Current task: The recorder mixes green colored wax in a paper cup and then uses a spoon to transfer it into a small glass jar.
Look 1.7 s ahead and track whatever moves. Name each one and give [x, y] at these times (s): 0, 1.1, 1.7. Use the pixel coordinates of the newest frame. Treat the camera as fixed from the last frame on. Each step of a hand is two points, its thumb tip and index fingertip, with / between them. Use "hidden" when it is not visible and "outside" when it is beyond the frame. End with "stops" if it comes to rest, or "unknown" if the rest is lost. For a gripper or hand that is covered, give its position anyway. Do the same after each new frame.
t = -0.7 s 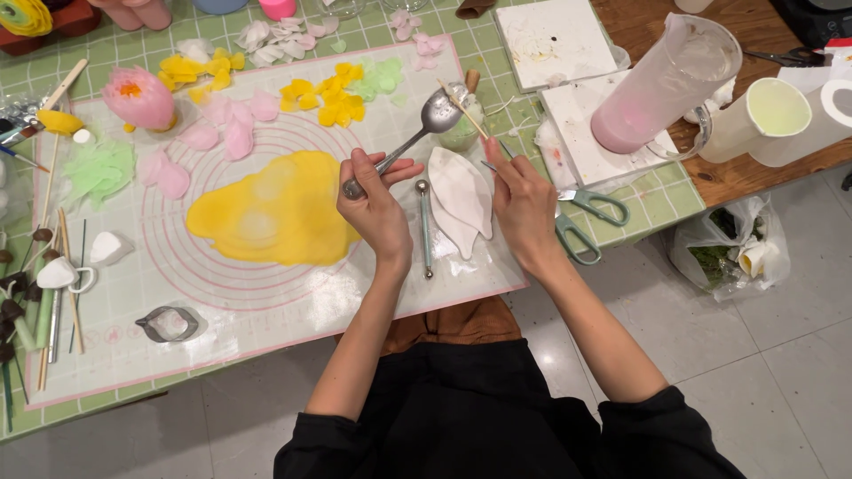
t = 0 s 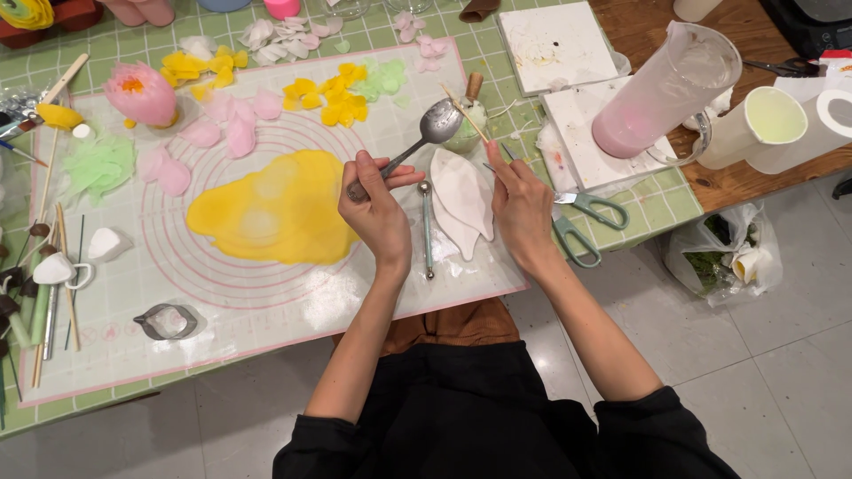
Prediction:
thin wooden stirring stick: [470, 120] [490, 114] [476, 103]
left hand: [362, 156]/[388, 169] [383, 174]/[387, 163] [398, 179]/[405, 166]
right hand: [500, 175]/[490, 142] [515, 158]/[507, 135] [502, 157]/[498, 131]

